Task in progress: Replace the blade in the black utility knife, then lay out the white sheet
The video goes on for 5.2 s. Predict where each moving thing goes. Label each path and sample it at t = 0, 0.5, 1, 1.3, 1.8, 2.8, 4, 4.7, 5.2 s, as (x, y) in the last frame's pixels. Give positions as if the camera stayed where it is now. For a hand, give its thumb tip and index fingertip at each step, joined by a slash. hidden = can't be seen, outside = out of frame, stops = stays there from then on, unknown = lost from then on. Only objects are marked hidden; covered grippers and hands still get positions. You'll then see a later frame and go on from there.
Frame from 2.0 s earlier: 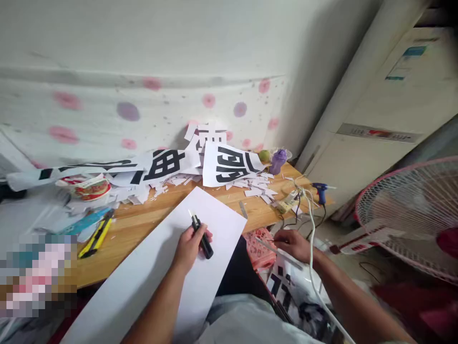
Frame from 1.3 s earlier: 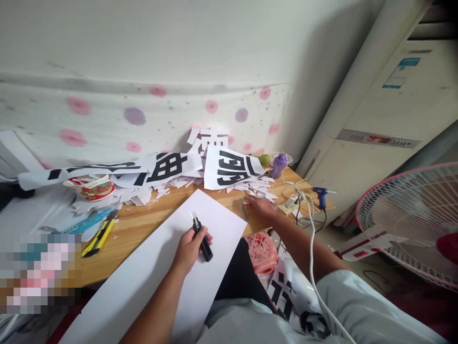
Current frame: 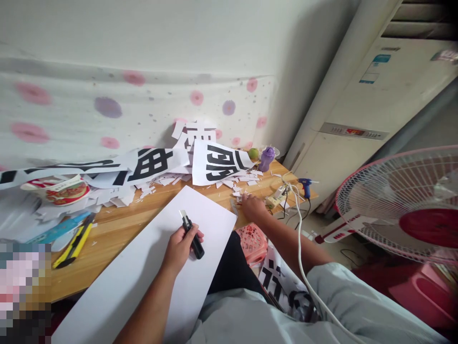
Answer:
black utility knife: (192, 236) (193, 236) (193, 237) (193, 238) (194, 236) (194, 236) (202, 250) stops
short red pencil: hidden hidden hidden hidden hidden hidden (236, 250) (274, 219) (244, 231)
small white paper scraps: (240, 199) (252, 225) hidden hidden hidden hidden hidden hidden hidden
left hand: (197, 225)/(198, 230) (198, 225)/(198, 230) (198, 225)/(199, 231) (198, 225)/(199, 231) (198, 225)/(199, 231) (199, 225)/(199, 229) (207, 235)/(207, 236) (212, 234)/(211, 237) (197, 229)/(207, 233)
right hand: (247, 202)/(245, 194) (260, 227)/(259, 228) (240, 198)/(231, 188) (243, 203)/(234, 195) (264, 226)/(253, 220) (267, 227)/(256, 222) (227, 249)/(230, 258) (275, 217)/(274, 220) (235, 235)/(235, 234)

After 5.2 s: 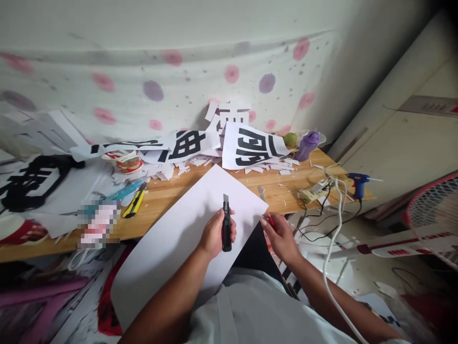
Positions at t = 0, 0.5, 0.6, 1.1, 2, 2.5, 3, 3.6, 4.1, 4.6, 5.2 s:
black utility knife: (226, 226) (222, 219) (220, 216) (221, 213) (221, 215) (217, 209) (213, 207) (212, 208) (212, 206) (213, 205) (205, 205)
short red pencil: (270, 219) (248, 218) (248, 223) (244, 226) (245, 226) (246, 220) (241, 215) (240, 217) (243, 212) (243, 214) (246, 214)
left hand: (223, 209)/(232, 214) (219, 203)/(226, 208) (217, 199)/(224, 204) (213, 193)/(222, 201) (211, 198)/(221, 204) (205, 190)/(215, 200) (202, 187)/(213, 198) (206, 190)/(211, 198) (213, 193)/(211, 203) (213, 196)/(215, 199) (207, 202)/(207, 196)
right hand: (260, 221)/(260, 220) (245, 222)/(247, 230) (240, 227)/(242, 235) (231, 233)/(229, 236) (231, 230)/(232, 238) (226, 226)/(225, 226) (221, 219)/(219, 223) (219, 225)/(220, 214) (225, 222)/(229, 214) (222, 226)/(228, 216) (226, 228)/(227, 213)

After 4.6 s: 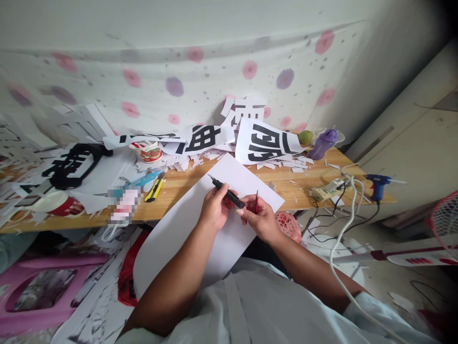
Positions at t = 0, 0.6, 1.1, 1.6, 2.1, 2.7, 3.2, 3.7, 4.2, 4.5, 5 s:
black utility knife: (228, 193) (221, 192) (222, 192) (224, 195) (222, 195) (225, 197) (232, 201) (232, 200) (223, 196) (227, 202) (227, 203)
short red pencil: (256, 203) (259, 203) (261, 203) (256, 205) (256, 210) (258, 209) (255, 208) (256, 208) (264, 211) stops
left hand: (229, 184)/(229, 189) (223, 189)/(223, 184) (224, 190)/(223, 186) (232, 200)/(231, 192) (225, 195)/(225, 191) (233, 202)/(233, 195) (240, 208)/(242, 202) (239, 206)/(241, 200) (228, 197)/(227, 192) (224, 193)/(227, 195) (224, 193)/(230, 204)
right hand: (237, 212)/(242, 204) (240, 214)/(240, 201) (244, 210)/(238, 206) (241, 208)/(239, 213) (240, 211)/(239, 215) (240, 212)/(237, 213) (242, 217)/(241, 219) (245, 223)/(241, 221) (244, 215)/(237, 210) (244, 214)/(240, 203) (242, 214)/(233, 207)

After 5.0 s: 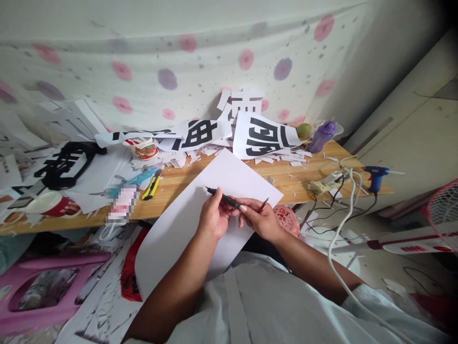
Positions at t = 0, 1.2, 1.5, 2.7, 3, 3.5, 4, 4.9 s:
black utility knife: (225, 199) (218, 192) (217, 191) (218, 192) (219, 191) (221, 191) (222, 192) (216, 192)
short red pencil: (263, 205) (252, 192) (249, 190) hidden hidden (256, 194) (260, 193) (252, 193)
left hand: (222, 188)/(228, 199) (208, 177)/(220, 194) (207, 176)/(218, 193) (213, 180)/(217, 190) (214, 180)/(219, 190) (214, 179)/(219, 190) (219, 184)/(226, 190) (221, 190)/(220, 188)
right hand: (240, 209)/(232, 203) (227, 195)/(218, 191) (224, 194)/(216, 192) (237, 204)/(223, 191) (236, 198)/(225, 191) (236, 194)/(228, 194) (237, 197)/(231, 194) (236, 198)/(229, 200)

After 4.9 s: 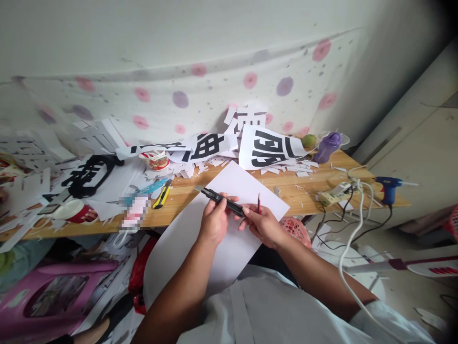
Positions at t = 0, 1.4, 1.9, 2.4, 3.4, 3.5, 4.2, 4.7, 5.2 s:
black utility knife: (223, 202) (231, 204) (232, 206) (233, 208) (234, 208) (233, 208) (233, 209) (237, 213) (240, 217)
short red pencil: (258, 204) (257, 212) (314, 163) hidden hidden hidden (164, 271) (264, 209) (262, 207)
clear plastic ruler: hidden hidden hidden hidden (243, 180) (199, 211) hidden hidden hidden
left hand: (228, 199)/(227, 197) (237, 202)/(234, 203) unknown
right hand: (243, 208)/(236, 209) (243, 215)/(242, 221) (300, 156)/(298, 161) (291, 158)/(296, 158) (262, 178)/(260, 175) (221, 203)/(217, 198) (135, 308)/(118, 307) (250, 210)/(251, 217) (248, 209)/(248, 212)

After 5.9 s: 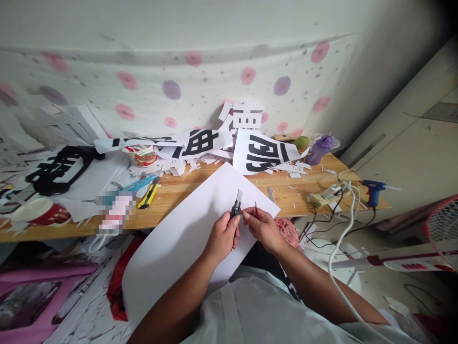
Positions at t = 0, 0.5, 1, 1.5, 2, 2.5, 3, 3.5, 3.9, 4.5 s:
black utility knife: (235, 212) (235, 213) (232, 223) (228, 218) (226, 204) (227, 202) (229, 202) (228, 202) (224, 204) (222, 209)
short red pencil: (256, 211) (256, 210) (255, 210) (254, 213) (254, 219) (258, 218) (260, 219) (262, 219) (266, 219) (269, 219)
left hand: (240, 216)/(239, 226) (239, 215)/(238, 225) (234, 208)/(237, 215) (231, 200)/(234, 210) (230, 192)/(227, 192) (233, 193)/(228, 189) (236, 197)/(231, 190) (230, 196)/(229, 191) (221, 200)/(223, 197) (227, 210)/(226, 204)
right hand: (243, 212)/(243, 217) (243, 212)/(245, 218) (242, 216)/(241, 217) (241, 218)/(242, 219) (238, 222)/(236, 225) (241, 223)/(236, 220) (242, 222)/(237, 218) (243, 225)/(239, 219) (243, 222)/(243, 214) (246, 226)/(245, 211)

